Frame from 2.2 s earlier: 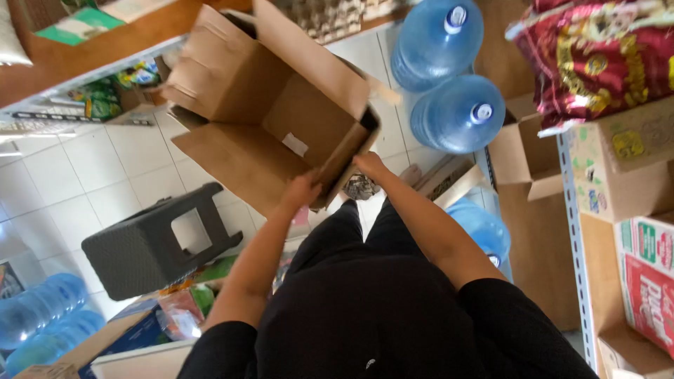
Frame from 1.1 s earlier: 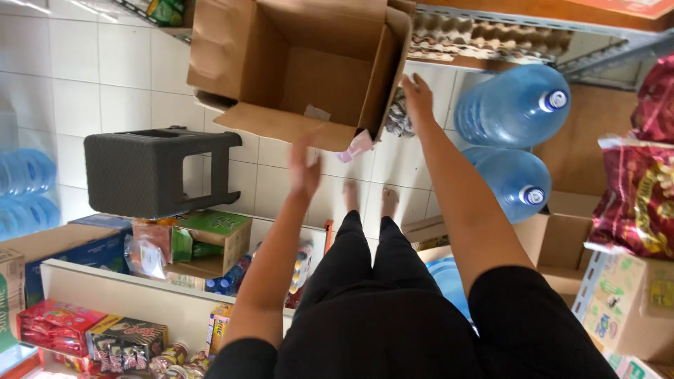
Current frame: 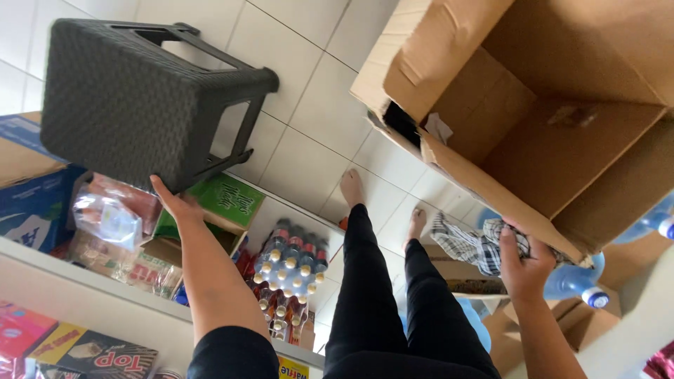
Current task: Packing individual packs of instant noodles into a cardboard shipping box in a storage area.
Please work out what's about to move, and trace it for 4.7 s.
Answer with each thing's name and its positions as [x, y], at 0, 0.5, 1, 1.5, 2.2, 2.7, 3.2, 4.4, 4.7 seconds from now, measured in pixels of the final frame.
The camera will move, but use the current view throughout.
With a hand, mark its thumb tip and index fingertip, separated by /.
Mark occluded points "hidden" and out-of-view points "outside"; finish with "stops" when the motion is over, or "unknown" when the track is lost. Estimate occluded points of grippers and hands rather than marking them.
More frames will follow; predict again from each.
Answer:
brown cardboard box with dimpled flap: [548, 116] [534, 95] [473, 99] [544, 128] [616, 120] stops
pale cardboard box with green print: [421, 142] [410, 111] [447, 113] [484, 114] hidden hidden hidden [511, 153] [511, 153]
black woven plastic stool: [142, 103] [239, 102] [293, 133] [314, 136] [364, 164] [351, 168] [347, 221] [473, 229] [470, 228]
checkered cloth: [479, 244] [463, 203] [468, 208] [567, 157] [442, 239] [428, 192] [402, 276] [498, 283] [505, 278]
left hand: [154, 176]/[161, 177] [262, 155]/[261, 161] [318, 201]/[317, 199] [286, 149]/[242, 137] [336, 199]/[316, 194] [291, 184]/[290, 173] [294, 206]/[285, 194] [444, 222]/[430, 200] [436, 229]/[420, 207]
right hand: [507, 230]/[509, 219] [482, 183]/[491, 162] [394, 199]/[425, 169] [498, 150]/[510, 129] [439, 221]/[462, 213] [397, 190]/[407, 172] [378, 286]/[389, 260] [487, 277]/[492, 264] [490, 281]/[493, 265]

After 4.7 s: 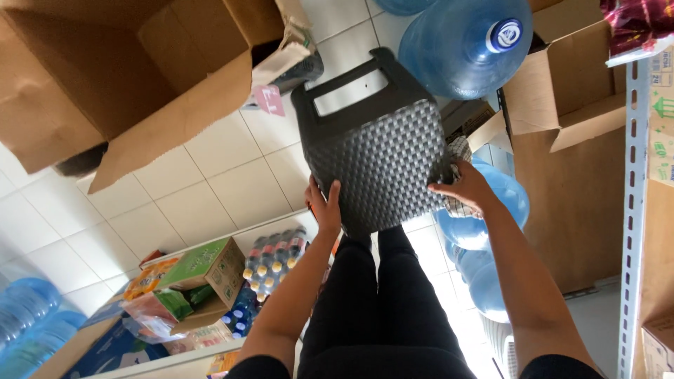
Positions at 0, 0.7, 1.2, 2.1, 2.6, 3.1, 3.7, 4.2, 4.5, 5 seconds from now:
black woven plastic stool: [374, 156] [363, 153] outside stops
checkered cloth: [455, 174] [449, 153] [430, 218] outside outside outside outside outside [566, 326] [634, 299]
orange instant noodle pack: hidden hidden hidden hidden hidden hidden outside [510, 290] [475, 257] [587, 361]
left hand: [337, 187]/[313, 177] [322, 149]/[309, 143] [349, 156]/[330, 138] outside unknown
right hand: [428, 193]/[443, 165] [416, 156]/[441, 133] [436, 239]/[433, 216] outside unknown

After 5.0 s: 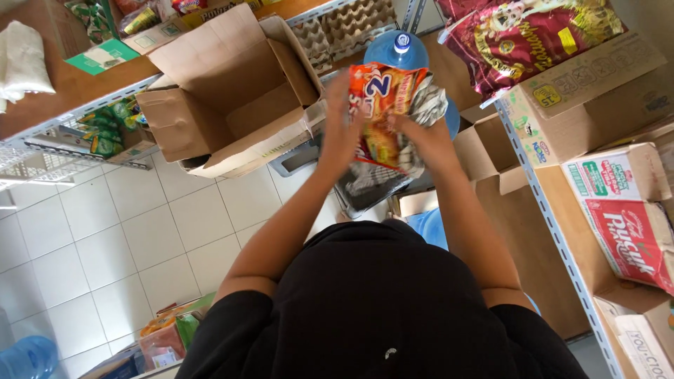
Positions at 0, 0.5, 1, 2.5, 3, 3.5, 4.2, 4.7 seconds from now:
brown cardboard box with dimpled flap: [230, 97] [230, 97] [230, 97] [230, 97] [230, 97] [230, 97] [225, 106] [194, 92]
checkered cloth: [423, 114] [365, 127] [407, 155] outside outside [447, 50] [326, 97] [301, 88]
orange instant noodle pack: [384, 116] [345, 112] [373, 124] [357, 105] [331, 100] [256, 166] [186, 239] [120, 244]
left hand: [362, 105]/[336, 77] [349, 116]/[366, 115] [361, 121]/[362, 114] [340, 117]/[344, 101] [317, 114]/[318, 101] [254, 183]/[251, 171] [190, 258]/[186, 253] [123, 267]/[122, 255]
right hand: [393, 119]/[393, 104] [360, 131]/[369, 104] [394, 154]/[404, 125] outside outside unknown

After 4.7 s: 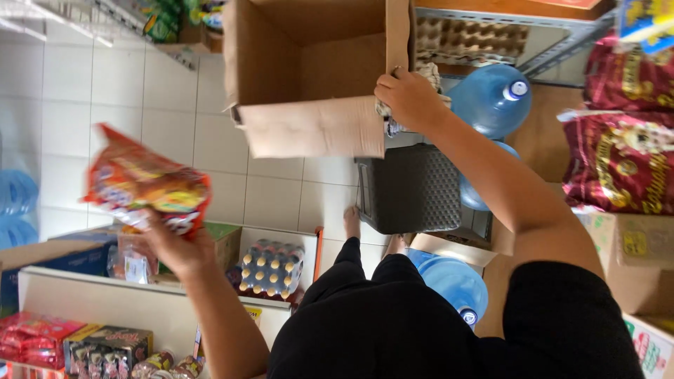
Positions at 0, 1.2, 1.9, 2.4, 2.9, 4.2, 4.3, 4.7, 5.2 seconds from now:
brown cardboard box with dimpled flap: [321, 63] [396, 175] [393, 179] [413, 181] stops
checkered cloth: [421, 89] [506, 231] [496, 241] [551, 343] outside [627, 338] [640, 365] [529, 327] [569, 335]
orange instant noodle pack: [147, 186] [397, 156] [401, 167] [412, 187] hidden [451, 234] stops
orange instant noodle pack: outside outside outside outside outside [615, 280] [633, 300] [522, 278] [553, 234]
left hand: [143, 214]/[142, 190] [399, 172]/[393, 142] [409, 170]/[396, 163] [455, 172]/[443, 162] outside [628, 329]/[619, 239] [618, 349]/[656, 289] [553, 282]/[563, 232] [522, 227]/[529, 224]
right hand: [394, 102]/[384, 97] [477, 237]/[462, 228] [469, 247]/[456, 237] [571, 334]/[587, 327] outside [640, 342]/[663, 289] [598, 358]/[663, 312] [543, 312]/[553, 272] [534, 352]/[584, 332]

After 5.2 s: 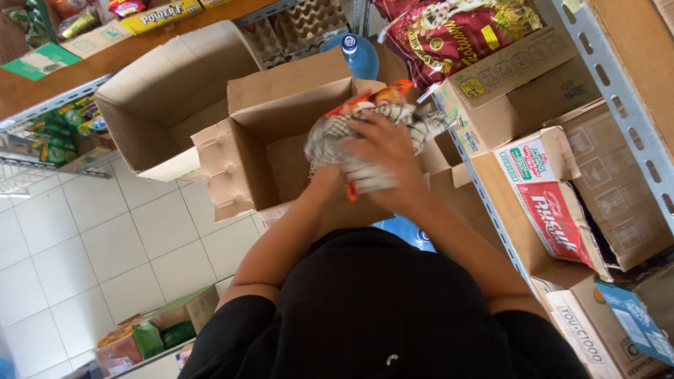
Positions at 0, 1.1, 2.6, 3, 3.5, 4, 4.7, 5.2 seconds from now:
checkered cloth: [363, 142] [379, 167] [534, 167] outside outside [672, 126] [554, 189] [555, 114]
orange instant noodle pack: [369, 111] [357, 135] [328, 163] stops
orange instant noodle pack: hidden hidden hidden hidden hidden hidden [609, 113] [544, 97]
left hand: [339, 116]/[350, 114] [313, 108]/[294, 91] [312, 92]/[307, 86] outside unknown
right hand: [362, 172]/[364, 132] [373, 135]/[366, 110] [561, 158]/[558, 142] outside outside outside [609, 146]/[600, 125] [482, 132]/[514, 95]

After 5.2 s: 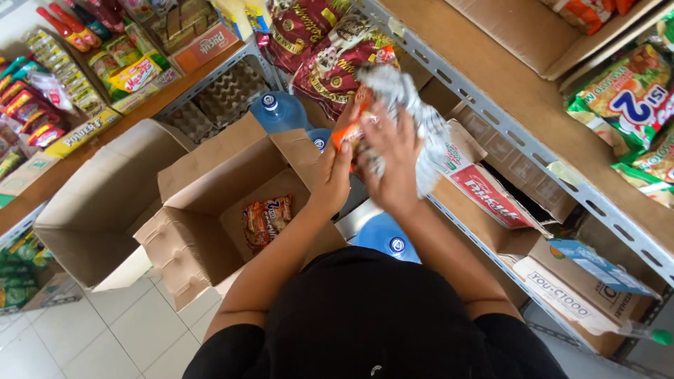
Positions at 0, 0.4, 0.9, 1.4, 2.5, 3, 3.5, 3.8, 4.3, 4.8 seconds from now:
checkered cloth: [405, 121] [418, 157] [373, 152] [287, 173] [492, 58] [490, 54] [483, 53] [524, 69] [418, 109] [336, 147]
orange instant noodle pack: [356, 124] [363, 144] [310, 163] [234, 161] [270, 200] stops
orange instant noodle pack: hidden hidden hidden hidden hidden hidden hidden [419, 5] [364, 111] [309, 135]
left hand: [342, 138]/[350, 105] [319, 134]/[341, 120] [309, 172]/[316, 151] [222, 160]/[240, 147] outside unknown
right hand: [360, 152]/[365, 118] [403, 138]/[402, 111] [375, 141]/[373, 125] [310, 214]/[294, 205] [507, 90]/[529, 39] [482, 88]/[514, 40] [490, 85]/[508, 38] [532, 60]/[547, 47] [412, 82]/[412, 67] [342, 168]/[347, 143]

